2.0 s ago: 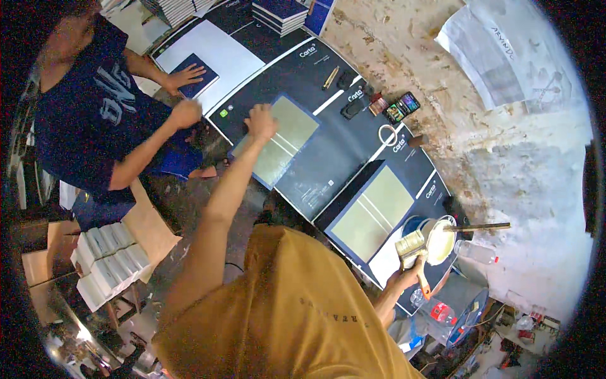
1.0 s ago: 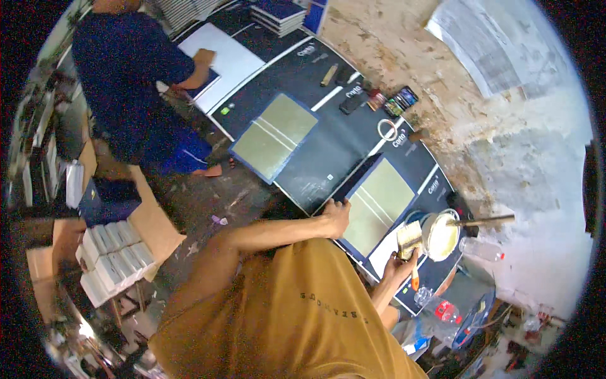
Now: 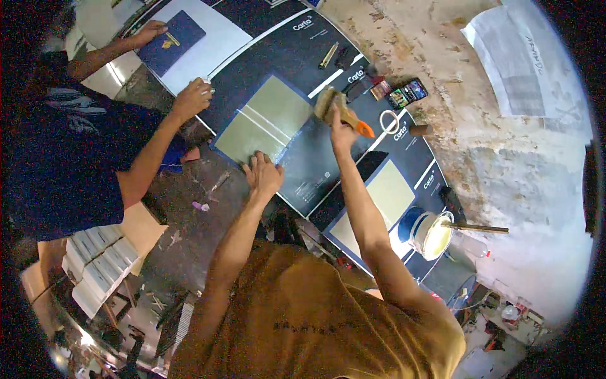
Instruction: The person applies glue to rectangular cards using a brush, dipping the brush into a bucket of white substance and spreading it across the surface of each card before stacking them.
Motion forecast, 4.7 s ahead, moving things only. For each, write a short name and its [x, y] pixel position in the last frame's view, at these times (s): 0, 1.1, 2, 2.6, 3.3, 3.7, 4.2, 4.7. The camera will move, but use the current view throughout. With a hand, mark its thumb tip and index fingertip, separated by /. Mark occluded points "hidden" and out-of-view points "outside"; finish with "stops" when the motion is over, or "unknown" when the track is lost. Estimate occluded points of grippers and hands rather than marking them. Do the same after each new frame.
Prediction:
glue brush with orange-tipped handle: [341, 113] [307, 108] [263, 131] [431, 203] [431, 298] [387, 264] [388, 247] [397, 253]
left hand: [279, 168]/[264, 158] [281, 170]/[266, 156] [287, 169]/[273, 159] [235, 166]/[222, 163] [371, 200]/[378, 176] [295, 181]/[289, 161] [349, 215]/[351, 191] [358, 216]/[364, 194]
right hand: [335, 107]/[339, 108] [300, 111]/[303, 106] [261, 132]/[266, 127] [434, 207]/[432, 198] [431, 298]/[432, 294] [395, 262]/[391, 269] [393, 246]/[394, 252] [364, 226]/[374, 221]

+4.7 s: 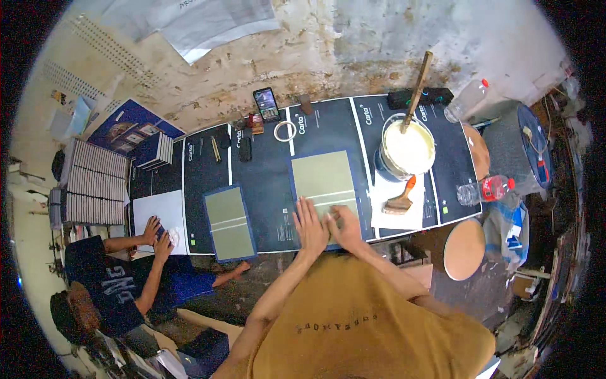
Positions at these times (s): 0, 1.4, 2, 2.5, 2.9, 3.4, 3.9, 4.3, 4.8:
smartphone with lit screen: [266, 104] [266, 104] [266, 104] [266, 104] [271, 101] [275, 102] [159, 117] [137, 137] [59, 139]
left hand: [324, 217]/[308, 200] [324, 218]/[305, 204] [297, 183]/[270, 176] [285, 106]/[253, 106] [284, 101]/[257, 106] [287, 104]/[256, 102] [167, 120]/[139, 128] [144, 140]/[120, 150] [119, 164]/[105, 189]
right hand: [329, 220]/[334, 208] [328, 214]/[340, 190] [328, 214]/[341, 191] [327, 218]/[341, 192] [327, 218]/[343, 193] [333, 214]/[343, 189] stops

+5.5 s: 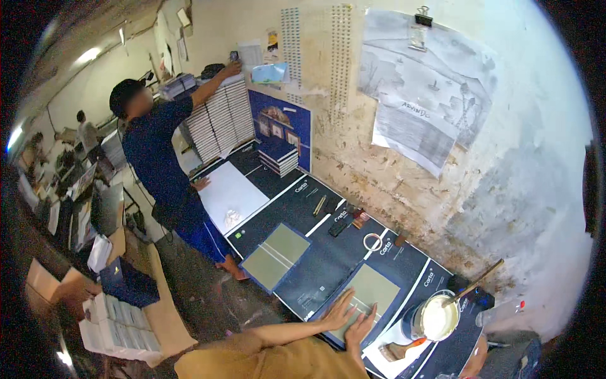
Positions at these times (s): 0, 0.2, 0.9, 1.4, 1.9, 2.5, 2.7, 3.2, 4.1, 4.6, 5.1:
left hand: [354, 308]/[352, 291] [356, 311]/[357, 295] [319, 297]/[319, 285] [216, 338]/[217, 342] [208, 337]/[201, 339] [320, 335]/[334, 311] [319, 331]/[333, 311] [306, 287]/[319, 287] [320, 333]/[331, 307] [320, 336]/[333, 312] [327, 337]/[337, 313]
right hand: [364, 313]/[376, 305] [366, 311]/[373, 304] [380, 293]/[392, 291] [379, 291]/[392, 288] [381, 298]/[391, 293] [372, 293]/[395, 290] [371, 293]/[392, 291] [369, 292]/[390, 289] [372, 292]/[392, 290] [373, 297]/[394, 293] [378, 295]/[397, 289]

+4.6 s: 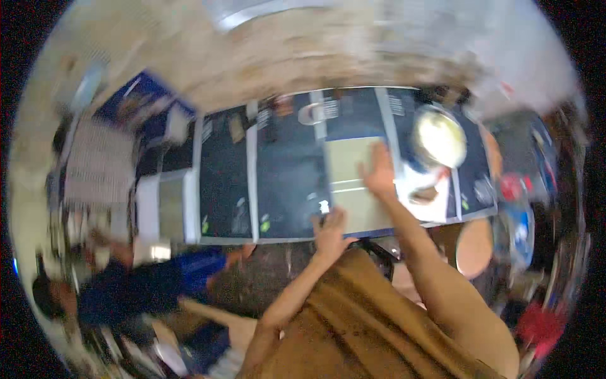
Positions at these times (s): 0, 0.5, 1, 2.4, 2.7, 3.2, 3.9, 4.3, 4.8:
left hand: [354, 240]/[341, 211] [359, 235]/[344, 209] [355, 236]/[343, 207] [290, 216]/[288, 215] [275, 304]/[280, 305] [349, 324]/[353, 328] [271, 292]/[264, 296] [335, 353]/[337, 353] outside/[308, 373]
right hand: [359, 165]/[373, 145] [361, 159]/[373, 139] [355, 165]/[356, 148] [338, 129]/[351, 116] [323, 131]/[329, 113] [314, 132]/[322, 118] [317, 116]/[327, 108] [313, 115]/[324, 107] [320, 116]/[329, 103]

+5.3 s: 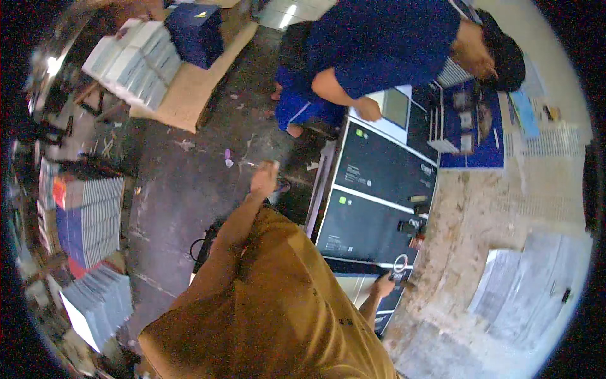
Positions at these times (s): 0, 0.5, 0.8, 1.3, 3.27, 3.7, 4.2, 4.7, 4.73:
left hand: [274, 164]/[271, 163] [228, 160]/[220, 154] [303, 178]/[303, 172] [308, 276]/[324, 263] [339, 255]/[341, 249] [241, 171]/[238, 166] [319, 186]/[307, 198] [329, 278]/[346, 271] [325, 280]/[344, 274]
right hand: [391, 271]/[392, 278] [385, 272]/[396, 278] [378, 271]/[390, 277] [381, 276]/[383, 276] [383, 272]/[390, 274] [374, 272]/[383, 274] stops

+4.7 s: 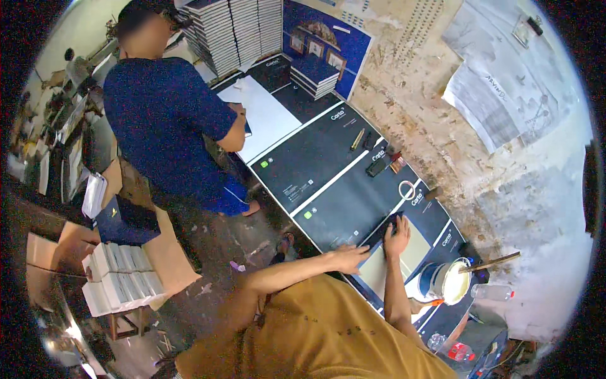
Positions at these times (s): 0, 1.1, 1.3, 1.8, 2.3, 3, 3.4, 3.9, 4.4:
glue brush with orange-tipped handle: [423, 304] [423, 304] [423, 304] [423, 304] [423, 304] [423, 304] [423, 304] [412, 307] [414, 346]
left hand: [358, 274]/[369, 253] [350, 272]/[358, 257] [361, 251]/[351, 244] [339, 274]/[343, 259] [336, 268]/[340, 257] [340, 269]/[341, 262] [330, 264]/[329, 257] [333, 236]/[327, 239] [333, 227]/[325, 227]
right hand: [391, 225]/[399, 216] [391, 306]/[390, 303] [402, 302]/[397, 301] [361, 305]/[378, 300] [370, 304]/[372, 303] [370, 304]/[370, 306] [393, 309]/[398, 311] [413, 302]/[414, 308] [412, 348]/[412, 348]

